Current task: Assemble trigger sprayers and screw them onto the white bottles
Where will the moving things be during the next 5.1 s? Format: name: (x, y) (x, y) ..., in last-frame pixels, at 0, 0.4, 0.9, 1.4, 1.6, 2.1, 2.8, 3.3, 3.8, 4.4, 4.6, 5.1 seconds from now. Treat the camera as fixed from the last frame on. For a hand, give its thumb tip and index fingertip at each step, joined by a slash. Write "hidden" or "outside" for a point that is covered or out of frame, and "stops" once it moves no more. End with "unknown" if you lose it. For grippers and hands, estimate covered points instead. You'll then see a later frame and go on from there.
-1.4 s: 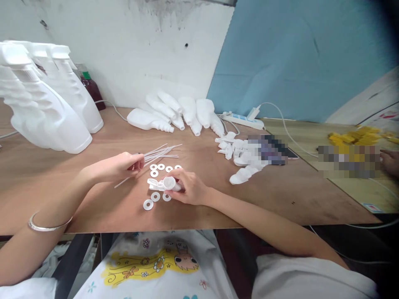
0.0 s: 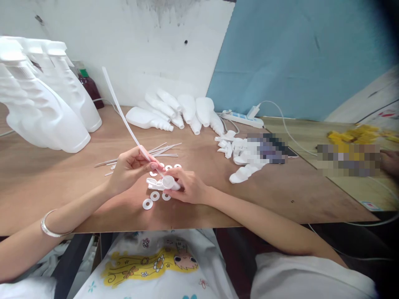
white trigger sprayer head: (163, 184) (163, 183) (163, 183) (163, 183) (163, 183) (164, 184) (163, 184) (167, 184) (167, 184) (167, 184) (162, 184) (166, 171)
thin white dip tube: (125, 121) (124, 120) (123, 121) (121, 119) (132, 119) (192, 120) (178, 114) (206, 132) (200, 132) (189, 139) (162, 121) (129, 128)
left hand: (159, 166)/(151, 165) (159, 167)/(152, 166) (159, 167)/(153, 166) (159, 167)/(155, 167) (161, 168)/(154, 167) (172, 176)/(166, 176) (171, 174)/(164, 173) (172, 176)/(166, 179) (170, 174)/(165, 176) (171, 176)/(164, 177) (171, 171)/(163, 170) (137, 133)/(138, 135)
right hand: (166, 192)/(167, 176) (166, 192)/(166, 176) (166, 192)/(166, 175) (166, 192)/(167, 176) (166, 192)/(167, 176) (165, 193)/(168, 175) (165, 192)/(167, 174) (166, 190)/(167, 172) (166, 190)/(167, 172) (164, 192)/(166, 173) (164, 194)/(165, 172) (171, 172)/(173, 164)

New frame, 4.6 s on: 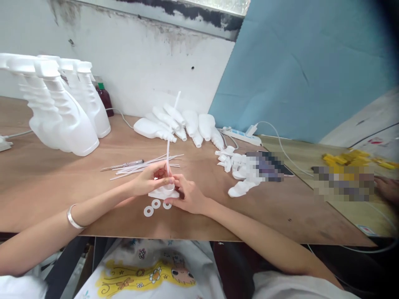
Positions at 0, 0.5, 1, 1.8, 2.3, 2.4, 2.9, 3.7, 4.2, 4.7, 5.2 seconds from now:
white trigger sprayer head: (164, 192) (169, 180) (166, 163) (147, 141) (140, 141) (137, 141) (134, 141) (158, 168) (156, 169) (156, 167) (156, 163)
thin white dip tube: (170, 135) (140, 138) (189, 129) (169, 104) (174, 117) (175, 115) (171, 118) hidden hidden hidden hidden
white plastic bottle: (174, 114) (174, 114) (174, 114) (171, 112) (224, 43) (266, 34) (289, 93) (218, 161) (217, 165) (214, 162) (212, 161)
left hand: (174, 179)/(167, 178) (147, 143)/(146, 145) (166, 166)/(164, 163) (145, 140)/(146, 144) (136, 138)/(144, 137) (133, 139)/(143, 139) (130, 140)/(140, 141) (163, 160)/(170, 161) (164, 160)/(171, 166) (168, 166)/(169, 168) (171, 173)/(168, 167)
right hand: (165, 202)/(168, 181) (174, 181)/(175, 174) (175, 183)/(178, 168) (175, 121)/(181, 117) (206, 95)/(212, 89) (211, 95)/(220, 89) (218, 89)/(218, 93) (170, 163)/(166, 161) stops

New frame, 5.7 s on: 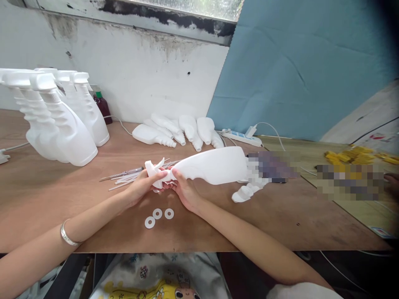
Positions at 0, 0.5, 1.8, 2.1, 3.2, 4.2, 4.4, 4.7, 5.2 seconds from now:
white trigger sprayer head: (155, 173) (156, 174) (156, 175) (156, 175) (154, 179) (153, 174) (142, 166) (138, 166) (149, 159)
white plastic bottle: (213, 165) (214, 165) (210, 164) (210, 164) (212, 164) (208, 163) (205, 138) (199, 132) (199, 138)
left hand: (169, 173)/(168, 175) (167, 170)/(169, 178) (168, 172)/(169, 177) (169, 175)/(169, 182) (168, 173)/(170, 182) (169, 177)/(168, 186) (157, 162)/(161, 174) (154, 162)/(156, 172) (156, 176)/(157, 170)
right hand: (173, 171)/(168, 171) (173, 170)/(167, 171) (174, 170)/(168, 172) (174, 171)/(168, 172) (172, 174)/(166, 174) (173, 175)/(164, 178) (158, 197)/(160, 178) (160, 175)/(148, 170) (157, 150)/(149, 139)

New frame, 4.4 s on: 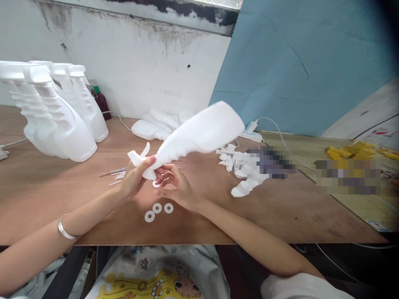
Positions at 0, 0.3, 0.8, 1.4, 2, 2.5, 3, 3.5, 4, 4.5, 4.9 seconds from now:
white trigger sprayer head: (141, 161) (121, 161) (131, 153) (216, 96) (207, 105) (212, 103) (215, 109) (127, 69) (100, 77) (96, 75) (96, 73)
white plastic bottle: hidden hidden hidden (194, 160) (197, 163) (198, 157) (172, 153) (120, 118) (110, 120) (108, 119) (107, 118)
left hand: (156, 157)/(160, 169) (154, 158)/(155, 167) (154, 171)/(156, 165) (156, 163)/(154, 167) (159, 167)/(158, 171) (162, 168)/(160, 171) (165, 177)/(161, 147) (129, 136)/(119, 121) (122, 135)/(110, 131) (120, 137)/(106, 138) (119, 139)/(101, 134)
right hand: (157, 191)/(159, 173) (159, 170)/(147, 165) (156, 145)/(148, 134) (187, 107)/(192, 99) (185, 107)/(185, 117) (193, 103)/(196, 110) (192, 106)/(198, 107) (161, 139)/(168, 122) (184, 169)/(183, 162) (184, 174)/(182, 169) (183, 175)/(181, 172)

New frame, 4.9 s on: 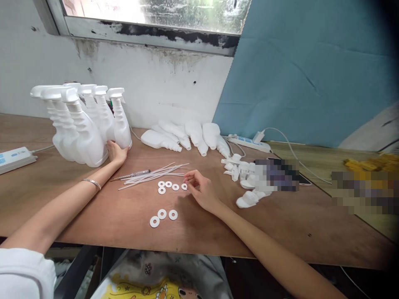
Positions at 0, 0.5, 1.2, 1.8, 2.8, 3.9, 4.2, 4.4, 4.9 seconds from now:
white trigger sprayer head: (247, 199) (247, 199) (247, 199) (247, 199) (170, 191) stops
white ring washer: (161, 184) (161, 184) (161, 184) (161, 184) (168, 178) (171, 179) stops
left hand: (129, 147)/(115, 142) (143, 152)/(143, 145) (141, 149)/(140, 144) (161, 182)/(170, 179) (166, 179)/(166, 181) (171, 200)/(170, 194) stops
right hand: (188, 182)/(186, 179) (188, 184)/(185, 180) (187, 185)/(184, 183) (253, 211)/(255, 198) (174, 198)/(172, 191) (170, 200)/(174, 198) stops

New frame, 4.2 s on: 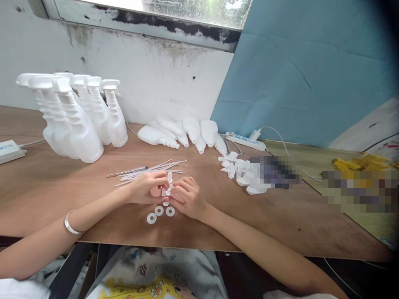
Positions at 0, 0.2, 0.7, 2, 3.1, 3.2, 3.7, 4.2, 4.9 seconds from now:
white trigger sprayer head: (168, 189) (168, 190) (168, 189) (168, 190) (169, 190) (169, 189) (169, 188) (169, 190) (176, 190)
white ring washer: (170, 176) (170, 176) (171, 178) (170, 180) (171, 180) (171, 181) (169, 185) hidden hidden
right hand: (168, 197)/(171, 196) (169, 196)/(172, 196) (169, 195)/(172, 196) (168, 196)/(170, 195) (169, 192)/(170, 179) (169, 192)/(170, 180) (169, 192)/(170, 182) (169, 193)/(171, 185) (184, 174)/(180, 172)

